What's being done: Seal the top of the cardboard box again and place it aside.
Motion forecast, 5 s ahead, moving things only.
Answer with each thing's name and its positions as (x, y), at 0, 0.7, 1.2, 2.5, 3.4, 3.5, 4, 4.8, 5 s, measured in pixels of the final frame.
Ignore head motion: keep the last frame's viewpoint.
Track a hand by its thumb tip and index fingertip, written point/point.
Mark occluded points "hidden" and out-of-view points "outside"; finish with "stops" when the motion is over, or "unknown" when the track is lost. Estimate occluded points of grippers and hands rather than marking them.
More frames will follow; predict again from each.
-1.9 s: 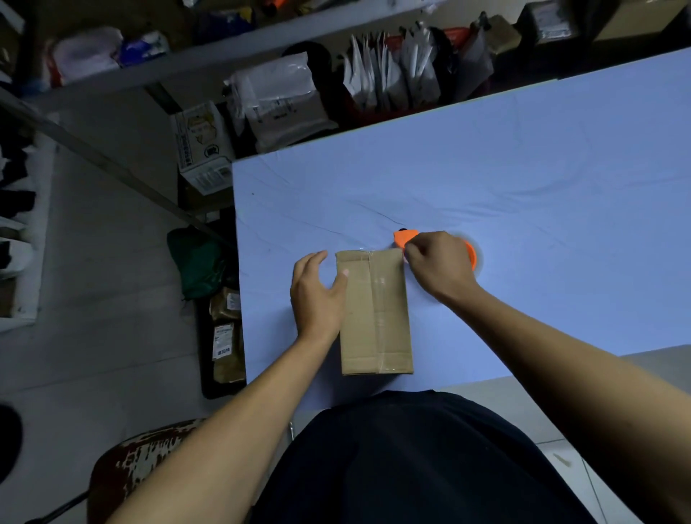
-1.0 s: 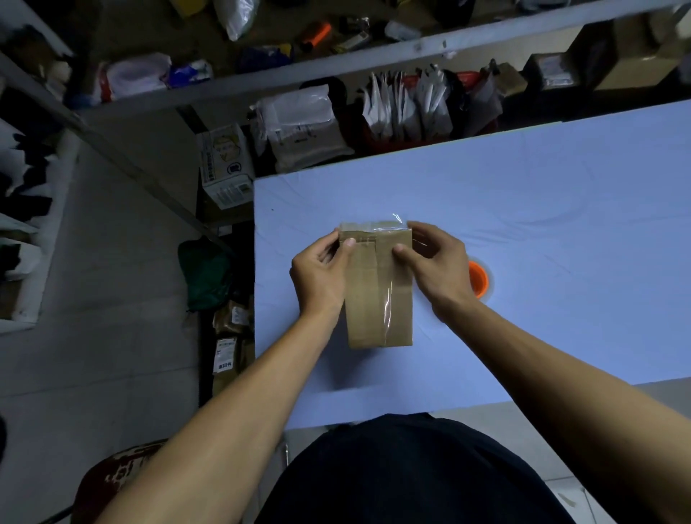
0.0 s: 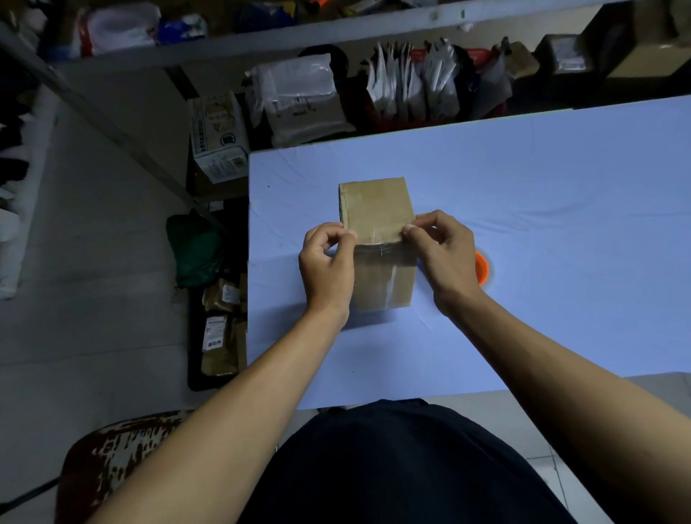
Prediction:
taped brown cardboard box: (379, 244) (376, 242) (378, 241) (373, 282) (349, 261) (340, 250) (288, 181) (268, 164) (269, 163)
left hand: (347, 237)/(350, 242) (340, 237)/(336, 230) (352, 231)/(365, 223) (356, 263)/(349, 242) (345, 252)/(328, 231) (334, 240)/(320, 220) (272, 164)/(264, 153) (248, 137)/(241, 134) (251, 136)/(245, 132)
right hand: (406, 228)/(407, 234) (411, 219)/(421, 203) (400, 215)/(408, 201) (376, 252)/(381, 229) (362, 244)/(369, 228) (351, 232)/(359, 217) (291, 153)/(300, 145) (264, 129)/(279, 130) (263, 130)/(277, 129)

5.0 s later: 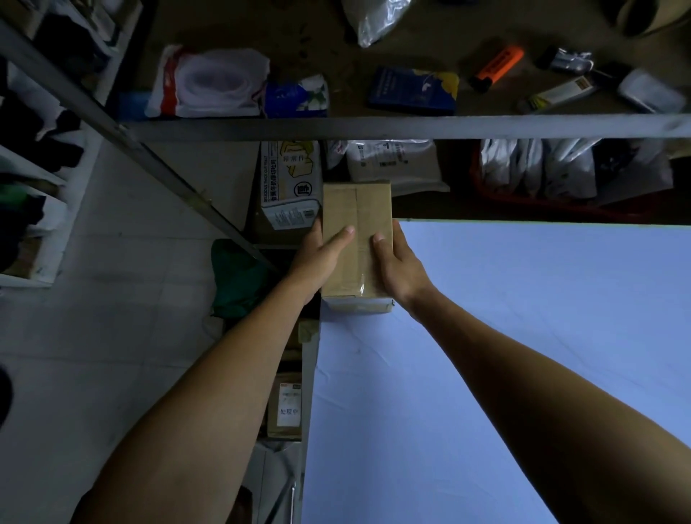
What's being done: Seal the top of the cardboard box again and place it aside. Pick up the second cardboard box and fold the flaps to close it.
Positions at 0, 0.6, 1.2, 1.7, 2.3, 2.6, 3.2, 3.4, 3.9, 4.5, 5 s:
left hand: (351, 227)/(340, 213) (380, 250)/(358, 190) (521, 407)/(514, 308) outside outside outside outside outside outside outside outside
right hand: (373, 229)/(383, 216) (409, 258)/(426, 206) (590, 444)/(651, 368) outside unknown

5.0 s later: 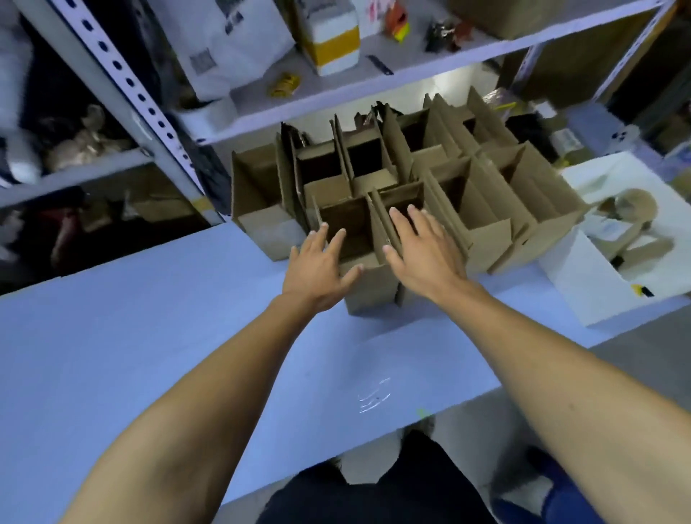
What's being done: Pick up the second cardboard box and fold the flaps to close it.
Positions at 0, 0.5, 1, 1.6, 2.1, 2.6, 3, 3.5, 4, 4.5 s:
brown cardboard box with flaps: (360, 255) (360, 255) (354, 253) (352, 253) (356, 248) (354, 252) (350, 260) (337, 273) (331, 282) (276, 280)
left hand: (360, 263)/(340, 225) (375, 270)/(341, 228) (350, 256)/(342, 200) (351, 242)/(346, 228) (358, 220)/(352, 210) (376, 236)/(362, 213) (385, 271)/(360, 223) (370, 281)/(346, 236) (358, 294)/(337, 244) (305, 291)/(266, 232)
right hand: (389, 244)/(397, 207) (379, 228)/(378, 198) (372, 222)/(370, 197) (372, 221)/(360, 203) (373, 224)/(361, 205) (371, 206)/(363, 191) (380, 209)/(370, 195) (368, 226)/(356, 203) (363, 232)/(353, 200) (325, 222)/(310, 186)

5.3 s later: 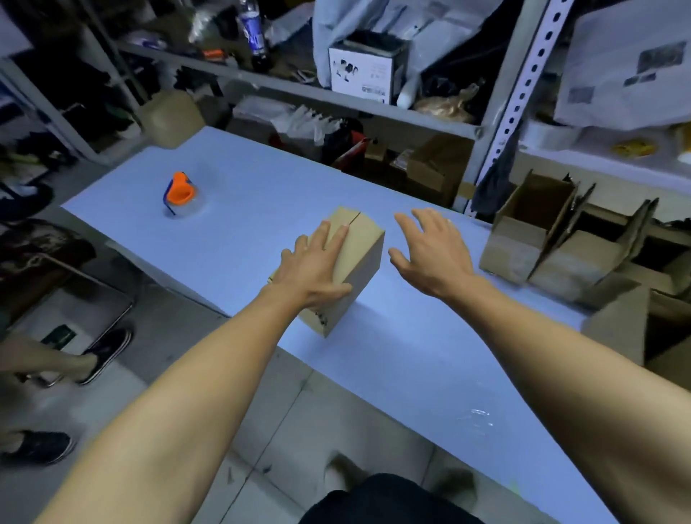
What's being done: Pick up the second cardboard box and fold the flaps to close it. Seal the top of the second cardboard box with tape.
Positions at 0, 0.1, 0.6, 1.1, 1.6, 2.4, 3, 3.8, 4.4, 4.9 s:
brown cardboard box with flaps: (337, 268) (313, 266) (233, 240) (185, 198) (121, 169) (115, 148) (132, 147) (140, 150) (144, 148) (137, 162)
orange and blue tape dispenser: (182, 194) (182, 194) (182, 194) (182, 194) (182, 194) (182, 194) (182, 194) (186, 192) (189, 172) (172, 142)
left hand: (347, 284)/(344, 222) (322, 281)/(319, 220) (243, 254)/(232, 200) (197, 209)/(181, 164) (131, 178)/(117, 137) (121, 159)/(117, 125) (134, 156)/(145, 128) (141, 165)/(151, 137) (143, 164)/(156, 136) (125, 175)/(148, 156)
right hand: (393, 246)/(402, 213) (367, 245)/(378, 212) (279, 229)/(289, 200) (229, 187)/(236, 165) (162, 166)/(173, 146) (153, 149)/(168, 136) (154, 154)/(175, 145) (162, 187)/(185, 176) (168, 170)/(183, 164) (150, 145)/(166, 132)

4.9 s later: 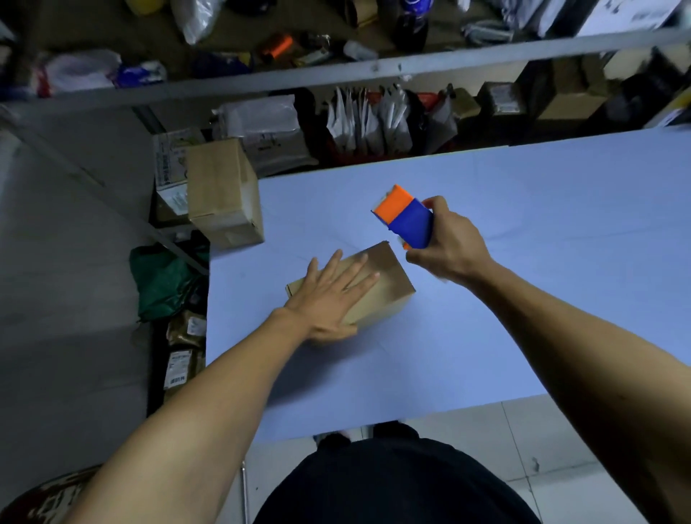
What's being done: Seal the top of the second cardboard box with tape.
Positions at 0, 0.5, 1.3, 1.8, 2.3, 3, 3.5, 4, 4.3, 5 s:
brown cardboard box with flaps: (356, 291) (359, 299) (364, 303) (359, 296) (367, 297) (373, 305) (377, 304) (379, 306) (376, 308) (385, 315)
orange and blue tape dispenser: (411, 225) (395, 228) (379, 250) (385, 247) (379, 246) (363, 244) (358, 245) (352, 247) (351, 248) (351, 257)
left hand: (354, 324)/(374, 270) (355, 327)/(379, 282) (360, 321)/(379, 307) (355, 296)/(359, 282) (348, 287)/(353, 275) (343, 274)/(313, 263) (339, 256)/(332, 259) (340, 262)/(322, 257) (334, 257)/(321, 253) (343, 267)/(337, 269)
right hand: (412, 250)/(424, 214) (390, 244)/(405, 219) (365, 242)/(368, 205) (370, 241)/(372, 205) (362, 235)/(359, 206) (334, 229)/(333, 209) (325, 232)/(327, 215) (315, 244)/(326, 230) (315, 246)/(327, 234) (319, 257)/(325, 241)

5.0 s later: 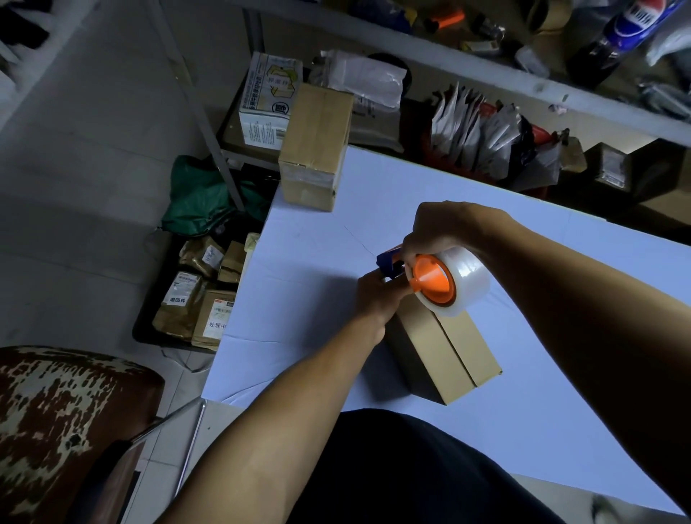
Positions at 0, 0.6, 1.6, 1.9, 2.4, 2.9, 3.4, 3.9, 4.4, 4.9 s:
brown cardboard box with flaps: (441, 346) (438, 346) (440, 348) (439, 349) (436, 348) (436, 332) (435, 340) (430, 330) stops
orange and blue tape dispenser: (434, 274) (437, 277) (440, 278) (441, 285) (458, 301) (462, 299) (464, 308) (482, 332) stops
left hand: (417, 279)/(406, 277) (416, 283)/(401, 302) (418, 282)/(407, 296) (417, 282)/(405, 300) (420, 284)/(411, 295) (406, 272)/(401, 285) (414, 278)/(412, 281) (411, 274)/(407, 271) (410, 276)/(417, 272) (413, 280)/(416, 274)
right hand: (408, 263)/(420, 249) (411, 264)/(425, 253) (413, 260)/(426, 250) (415, 264)/(428, 252) (437, 279)/(445, 263) (448, 288)/(453, 249) (445, 292)/(449, 266) (469, 315)/(475, 280) (466, 315)/(474, 274) (469, 314)/(472, 281)

